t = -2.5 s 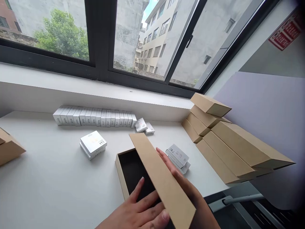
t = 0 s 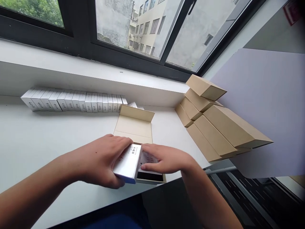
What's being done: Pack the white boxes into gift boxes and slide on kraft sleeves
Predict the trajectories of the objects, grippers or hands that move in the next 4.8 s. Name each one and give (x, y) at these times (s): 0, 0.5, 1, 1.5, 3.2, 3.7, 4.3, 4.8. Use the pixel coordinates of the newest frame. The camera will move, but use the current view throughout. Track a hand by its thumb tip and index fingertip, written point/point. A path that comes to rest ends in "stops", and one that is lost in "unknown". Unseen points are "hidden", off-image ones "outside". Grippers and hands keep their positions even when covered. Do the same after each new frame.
kraft gift box: (136, 153) (136, 158) (139, 163) (110, 159) hidden hidden hidden (22, 131)
kraft gift box: (236, 128) (236, 128) (236, 128) (236, 128) (236, 128) (240, 118) (224, 126) (140, 157)
pair of small white boxes: (128, 163) (124, 159) (119, 156) hidden hidden hidden hidden hidden
pair of small white boxes: (32, 99) (32, 99) (32, 99) (32, 99) hidden (114, 114) (122, 125) (111, 118)
pair of small white boxes: (49, 100) (49, 100) (49, 100) (49, 100) hidden (122, 110) (128, 131) (124, 123)
left hand: (120, 175)/(123, 158) (119, 172)/(124, 153) (82, 129)/(94, 130) (80, 162)/(81, 137) unknown
right hand: (143, 170)/(139, 155) (147, 115)/(152, 112) (195, 176)/(171, 145) (126, 182)/(141, 140) (106, 152)/(105, 136) (241, 128)/(269, 128) (237, 140)/(259, 134) (175, 144)/(175, 137)

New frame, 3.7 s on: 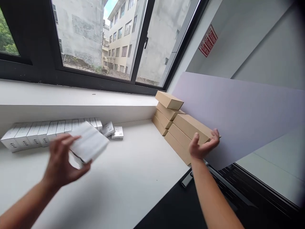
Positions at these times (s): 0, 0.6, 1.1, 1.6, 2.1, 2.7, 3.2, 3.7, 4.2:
kraft gift box: (193, 128) (185, 137) (120, 190) (135, 196) (123, 207) (122, 201) stops
pair of small white boxes: (84, 146) (97, 155) (81, 152) (84, 151) (84, 151) (84, 151) (84, 149) (72, 136) (100, 156)
pair of small white boxes: (93, 140) (105, 160) (98, 153) (97, 155) (97, 155) (97, 155) (97, 158) (101, 151) (164, 159)
left hand: (82, 166)/(79, 139) (101, 168)/(97, 152) (102, 171)/(101, 153) (116, 183)/(108, 164) (109, 166)/(104, 169) (93, 155)/(82, 129) (80, 155)/(82, 141) (60, 131)/(62, 133) (95, 148)/(97, 149)
right hand: (197, 136)/(213, 132) (198, 146)/(210, 137) (154, 161)/(154, 153) (148, 184)/(136, 166) (158, 222)/(155, 187) (173, 167)/(189, 159) (96, 171)/(107, 140) (97, 157)/(101, 144) (188, 154)/(167, 139)

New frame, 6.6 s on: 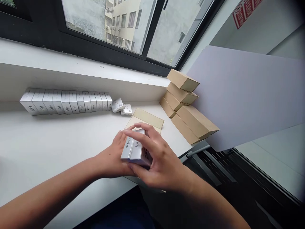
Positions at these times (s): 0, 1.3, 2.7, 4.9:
kraft gift box: (145, 153) (135, 159) (137, 160) (156, 133)
pair of small white boxes: (136, 149) (147, 162) (150, 168) hidden
left hand: (145, 168)/(146, 141) (120, 141)/(120, 140) (126, 143)/(127, 139) (99, 118)/(113, 122)
right hand: (134, 163)/(126, 134) (149, 169)/(137, 158) (164, 118)/(167, 110) (180, 136)/(175, 121)

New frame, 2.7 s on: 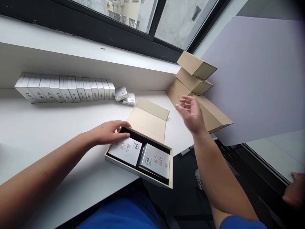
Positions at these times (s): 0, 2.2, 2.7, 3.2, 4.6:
kraft gift box: (142, 153) (163, 124) hidden outside outside
left hand: (130, 134)/(130, 130) (99, 106)/(115, 111) (104, 111)/(116, 115) (90, 104)/(84, 99) (38, 92)/(15, 86)
right hand: (173, 108)/(176, 99) (190, 128)/(185, 112) outside (56, 128)/(75, 98) (103, 118)/(111, 110)

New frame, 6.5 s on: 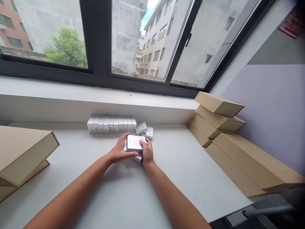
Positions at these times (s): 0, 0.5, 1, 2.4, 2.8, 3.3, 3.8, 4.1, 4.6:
kraft gift box: (255, 159) (255, 159) (247, 155) (153, 185) (152, 190) (155, 195) (161, 207) (157, 183) (156, 185)
pair of small white boxes: (135, 145) (138, 146) (134, 142) (129, 136) (129, 136) (129, 136) (129, 136) (129, 136) (126, 142)
left hand: (136, 152)/(131, 135) (135, 153)/(132, 139) (134, 148)/(131, 135) (139, 151)/(133, 158) (142, 161)/(133, 166) (145, 168)/(139, 165) (142, 152)/(141, 141) (139, 142)/(136, 129) (122, 151)/(123, 139)
right hand: (141, 140)/(142, 138) (161, 135)/(167, 131) (260, 166)/(276, 157) (164, 149)/(159, 160) (161, 156)/(161, 171) (180, 153)/(174, 161) outside/(184, 194) (202, 178)/(193, 170) (196, 168)/(191, 165)

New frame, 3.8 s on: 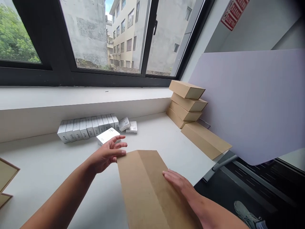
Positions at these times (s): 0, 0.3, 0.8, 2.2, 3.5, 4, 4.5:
kraft gift box: (152, 194) (147, 173) (147, 175) (151, 176) (141, 180) (142, 180) (140, 178)
pair of small white boxes: (108, 137) (108, 137) (109, 144) (116, 166) (109, 163) stops
pair of small white boxes: (128, 126) (128, 126) (128, 126) (128, 126) (127, 127) (131, 126) (139, 124)
left hand: (126, 151)/(124, 140) (121, 142)/(117, 129) (107, 155)/(105, 141) (140, 178)/(143, 172) (133, 167)/(135, 165) (130, 170)/(135, 166) (140, 174)/(135, 161)
right hand: outside/(169, 177) (181, 158)/(174, 152) (176, 149)/(172, 147) (163, 157)/(165, 151) (119, 132)/(122, 120) (130, 134)/(127, 120) (136, 132)/(137, 115)

